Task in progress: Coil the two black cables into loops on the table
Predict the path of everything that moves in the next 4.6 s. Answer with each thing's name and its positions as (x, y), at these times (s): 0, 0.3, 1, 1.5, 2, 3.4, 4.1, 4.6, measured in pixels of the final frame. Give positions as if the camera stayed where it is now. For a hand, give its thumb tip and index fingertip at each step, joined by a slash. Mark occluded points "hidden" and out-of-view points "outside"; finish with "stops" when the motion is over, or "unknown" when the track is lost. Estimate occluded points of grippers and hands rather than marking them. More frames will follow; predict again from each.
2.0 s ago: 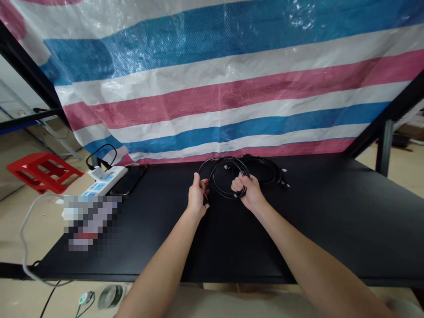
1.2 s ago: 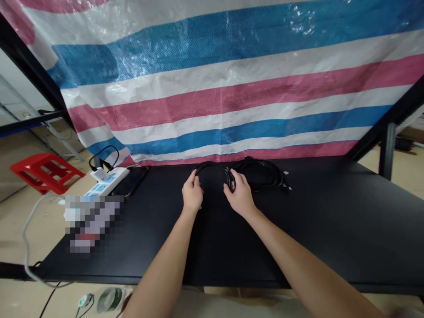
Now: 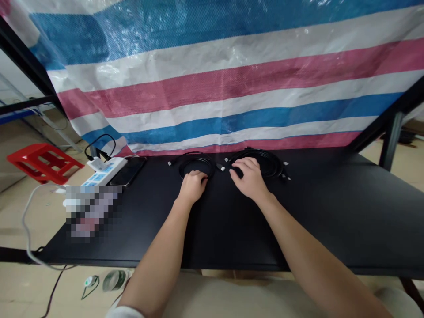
black cable with silver plugs: (261, 163) (261, 163) (258, 163) (261, 156) (244, 158) (230, 152) (231, 150) (242, 150)
left hand: (206, 180)/(211, 180) (204, 179)/(190, 168) (207, 180)/(194, 165) (217, 177)/(206, 161) (199, 164)/(194, 169) (154, 161)/(163, 170) (189, 157)/(190, 164) (196, 158)/(192, 174)
right hand: (230, 169)/(227, 168) (257, 159)/(255, 160) (272, 165)/(275, 166) (275, 148)/(276, 152) (307, 140)/(295, 148) (262, 156)/(289, 151) (245, 164)/(262, 158) (277, 140)/(270, 165)

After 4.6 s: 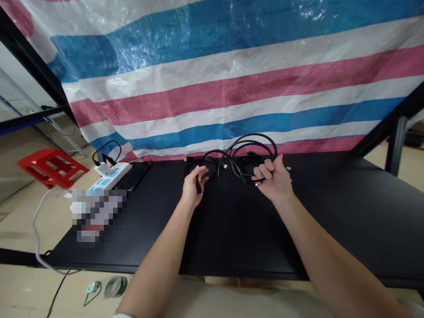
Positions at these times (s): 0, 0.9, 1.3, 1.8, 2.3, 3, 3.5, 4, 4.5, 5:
black cable with silver plugs: (244, 157) (226, 175) (221, 166) (209, 168) (196, 165) (197, 167) (202, 166) stops
black cable with silver plugs: hidden (258, 169) (258, 169) (258, 169) (258, 169) (258, 169) (258, 169) (261, 167) (263, 157) (248, 158)
left hand: (199, 163)/(195, 179) (205, 169)/(204, 179) (194, 164)/(196, 186) (188, 168)/(187, 175) (185, 172)/(181, 162) (205, 183)/(213, 180) (206, 184)/(212, 182) (208, 181)/(212, 177) (212, 179)/(209, 169) (209, 173)/(209, 168)
right hand: (278, 146)/(272, 171) (236, 178)/(248, 184) (232, 167)/(237, 178) (225, 173)/(225, 181) unknown

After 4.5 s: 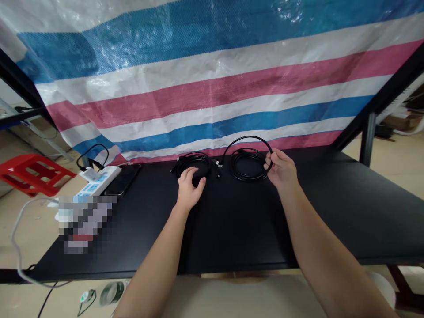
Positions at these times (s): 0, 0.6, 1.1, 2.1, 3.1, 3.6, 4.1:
black cable with silver plugs: (248, 157) (234, 159) (228, 159) (221, 161) (227, 153) (223, 157) (225, 161)
left hand: (203, 178)/(200, 170) (199, 173)/(200, 169) (171, 163)/(173, 177) (159, 167)/(163, 169) (171, 164)/(172, 170) (191, 163)/(192, 173) (193, 165)/(193, 184)
right hand: (267, 153)/(267, 153) (263, 154)/(260, 155) (266, 166)/(264, 163) (277, 146)/(279, 152) (251, 153)/(263, 157) (233, 169)/(243, 167) (237, 157)/(248, 170)

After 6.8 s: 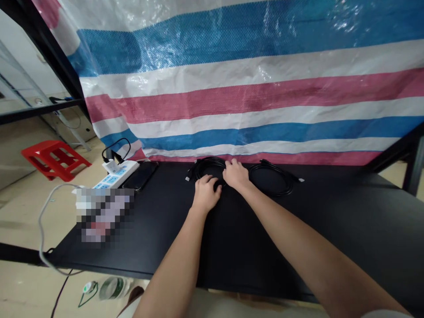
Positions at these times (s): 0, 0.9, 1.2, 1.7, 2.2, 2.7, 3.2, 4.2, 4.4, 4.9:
left hand: (218, 186)/(221, 180) (216, 190)/(224, 180) (217, 193)/(215, 175) (212, 197)/(202, 179) (211, 217)/(199, 198) (213, 217)/(197, 193) (211, 185)/(205, 175) (212, 178)/(211, 178) (215, 177)/(212, 169) (245, 184)/(243, 178)
right hand: (225, 170)/(224, 164) (280, 185)/(283, 184) (282, 184)/(289, 181) (285, 195)/(284, 191) (283, 216)/(282, 209) (283, 219)/(283, 214) (285, 191)/(285, 187) (285, 181)/(286, 179) (293, 175)/(296, 175) (280, 178)/(281, 175)

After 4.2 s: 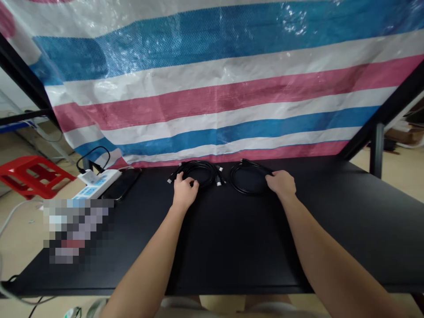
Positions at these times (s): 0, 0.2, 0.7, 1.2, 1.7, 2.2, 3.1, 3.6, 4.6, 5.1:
black cable with silver plugs: (250, 178) (254, 178) (241, 180) (234, 185) (230, 178) (224, 162) (229, 165) (237, 172) (199, 168) (194, 174)
left hand: (194, 181)/(194, 181) (196, 179)/(193, 171) (223, 183)/(222, 177) (167, 162)/(173, 187) (178, 164)/(181, 176) (144, 170)/(147, 179) (182, 164)/(182, 182) (203, 173)/(196, 187) (180, 172)/(177, 165) (187, 179)/(178, 170)
right hand: (265, 177)/(266, 175) (271, 170)/(274, 170) (252, 173)/(254, 171) unknown

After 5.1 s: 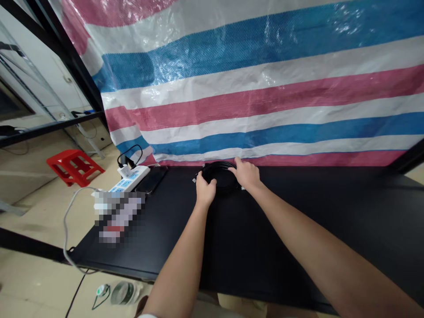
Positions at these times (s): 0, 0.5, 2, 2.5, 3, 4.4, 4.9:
black cable with silver plugs: (220, 175) (224, 178) (276, 179) (276, 179) (277, 180) (282, 174) (270, 174)
left hand: (214, 179)/(205, 170) (217, 180)/(211, 175) (215, 181)/(215, 185) (204, 183)/(198, 188) (208, 188)/(203, 188) (239, 187)/(234, 176) (227, 179)/(228, 180)
right hand: (228, 168)/(231, 165) (225, 194)/(229, 188) (291, 174)/(290, 177) (302, 176)/(298, 177) (297, 176)/(297, 174) (303, 164)/(301, 166) (318, 163)/(306, 168)

